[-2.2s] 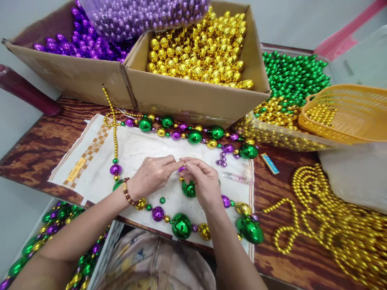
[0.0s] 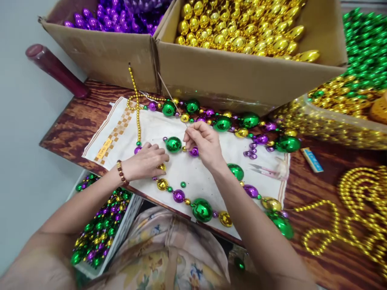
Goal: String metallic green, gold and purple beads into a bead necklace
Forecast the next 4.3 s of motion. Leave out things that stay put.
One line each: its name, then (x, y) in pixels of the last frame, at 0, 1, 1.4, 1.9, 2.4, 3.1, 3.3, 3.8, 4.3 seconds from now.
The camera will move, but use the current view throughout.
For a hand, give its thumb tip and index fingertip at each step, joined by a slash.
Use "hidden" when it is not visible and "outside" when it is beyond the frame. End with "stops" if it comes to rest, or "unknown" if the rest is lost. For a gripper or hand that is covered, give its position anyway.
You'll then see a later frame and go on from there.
long beading needle: (171, 97) (175, 121) (175, 124) (170, 125) (174, 124) (171, 122) (172, 108) (179, 103) (171, 119)
large gold bead: (161, 167) (153, 114) (152, 102) (149, 100) (151, 95) (157, 102) (179, 118) (191, 122) (180, 126)
small green bead: (183, 184) (183, 184) (183, 184) (183, 184) (183, 184) (183, 184) (183, 184) (169, 153) (151, 112)
left hand: (165, 171)/(164, 165) (152, 108)/(158, 114) (150, 99)/(153, 101) (148, 94)/(153, 94) (155, 97)/(155, 97) (162, 107)/(165, 103) (176, 124)/(178, 116) (185, 184)/(185, 187) (151, 112)/(154, 109)
right hand: (187, 126)/(189, 133) (188, 139)/(188, 146) (190, 141)/(189, 148) (186, 143)/(185, 150) (187, 139)/(185, 146) (184, 137)/(184, 145) (186, 132)/(187, 139) (193, 130)/(193, 136) (188, 134)/(189, 142)

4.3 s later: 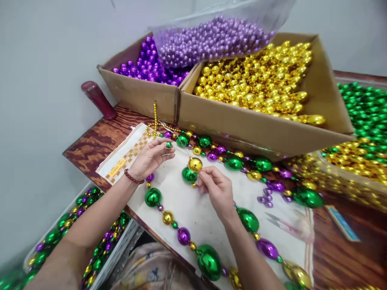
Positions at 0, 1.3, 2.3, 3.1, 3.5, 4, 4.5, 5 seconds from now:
long beading needle: (185, 153) (180, 152) (177, 133) (219, 144) (323, 167) hidden hidden hidden
large gold bead: (195, 164) (191, 164) (180, 142) (181, 158) (182, 165) (181, 163) (182, 163) (169, 164)
small green bead: (169, 145) (165, 132) (176, 134) hidden hidden (178, 160) (174, 158) (171, 157)
left hand: (169, 145)/(171, 143) (167, 131)/(163, 131) (179, 124)/(183, 128) (192, 159)/(190, 163) (192, 158)/(190, 162) (182, 153)/(182, 154) (184, 151)/(183, 152) (180, 149)/(180, 155)
right hand: (200, 171)/(199, 177) (197, 170)/(198, 178) (199, 153)/(199, 152) (217, 141)/(217, 147) (325, 163)/(318, 170) (289, 212)/(280, 209) (236, 184)/(231, 185) (188, 151)/(185, 155)

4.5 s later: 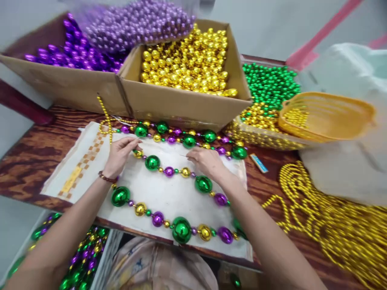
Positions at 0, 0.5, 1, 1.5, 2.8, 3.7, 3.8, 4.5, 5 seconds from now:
green, gold and purple bead necklace: (181, 230) (172, 226) (171, 223) (161, 235) (170, 233) (178, 230) (176, 231) (165, 226) (158, 223)
large gold bead: (138, 153) (127, 159) stops
small green bead: (131, 151) (128, 151) (117, 159) stops
pink thread snips: (224, 177) (224, 177) (224, 177) (224, 177) (224, 177) (228, 179) (229, 181) (116, 135) (107, 132)
left hand: (138, 141)/(140, 142) (134, 140)/(137, 146) (101, 98)/(96, 93) (75, 118)/(70, 123) (118, 154)/(121, 155) (115, 158)/(114, 158) (115, 156)/(115, 158) (113, 156)/(115, 160) (111, 155)/(114, 160)
right hand: (192, 158)/(190, 160) (143, 140)/(142, 145) (135, 141)/(136, 148) (136, 140)/(136, 146) (101, 136)/(102, 142) (229, 180)/(231, 182) (225, 182)/(231, 184) (131, 136)/(129, 137) (121, 132)/(122, 135)

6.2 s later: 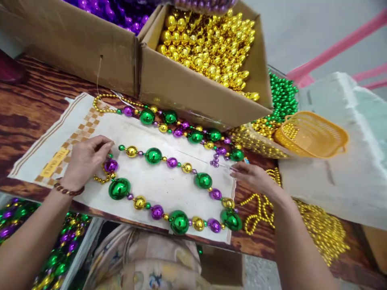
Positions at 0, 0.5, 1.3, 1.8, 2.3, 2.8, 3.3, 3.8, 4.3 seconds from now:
green, gold and purple bead necklace: (179, 222) (179, 224) (176, 224) (176, 224) (176, 224) (175, 224) (177, 223) (176, 224) (179, 265)
large gold bead: (132, 151) (132, 151) (133, 155) (134, 156) (132, 148) (132, 152) (134, 158) (133, 140) (145, 155)
small green bead: (122, 147) (122, 147) (122, 144) (126, 150) (122, 145) (126, 148) (129, 150) (125, 138) (136, 150)
pink thread snips: (233, 170) (225, 173) stops
left hand: (111, 145)/(113, 148) (114, 140)/(113, 147) (113, 139)/(113, 144) (116, 141)/(118, 145) (121, 143)/(116, 149) (122, 147)/(121, 148) (123, 141)/(125, 142) (104, 125)/(102, 129) (117, 111)/(107, 126)
right hand: (228, 172)/(230, 172) (213, 160)/(210, 160) (126, 152)/(125, 158) (116, 147)/(116, 149) (131, 139)/(130, 142) (125, 140)/(127, 146) (122, 146)/(124, 146) (143, 143)/(143, 150) (153, 136)/(152, 145)

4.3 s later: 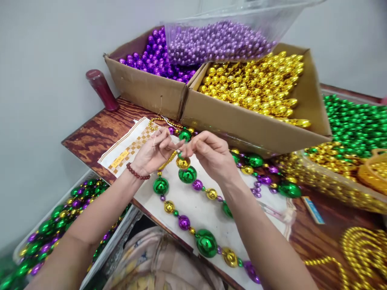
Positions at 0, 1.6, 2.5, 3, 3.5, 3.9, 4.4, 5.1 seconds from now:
large gold bead: (183, 162) hidden hidden hidden hidden hidden hidden outside

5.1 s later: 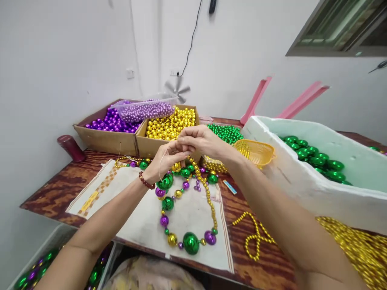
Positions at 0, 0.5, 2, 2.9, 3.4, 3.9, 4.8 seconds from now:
green, gold and purple bead necklace: (184, 209) (177, 205) (178, 202) (173, 204) stops
large gold bead: (176, 167) (165, 185) hidden (159, 202) (158, 203) (159, 201) (162, 202)
left hand: (192, 153)/(190, 152) (177, 171)/(170, 175) (169, 193)/(169, 196) (166, 188)/(162, 191) (172, 190)/(168, 191) (171, 191)/(166, 193) (168, 192)/(167, 194)
right hand: (178, 140)/(184, 148) (174, 160)/(177, 163) (171, 187)/(170, 197) (172, 192)/(172, 196) (171, 187)/(168, 191) (171, 192)/(169, 196) (171, 194)/(169, 195)

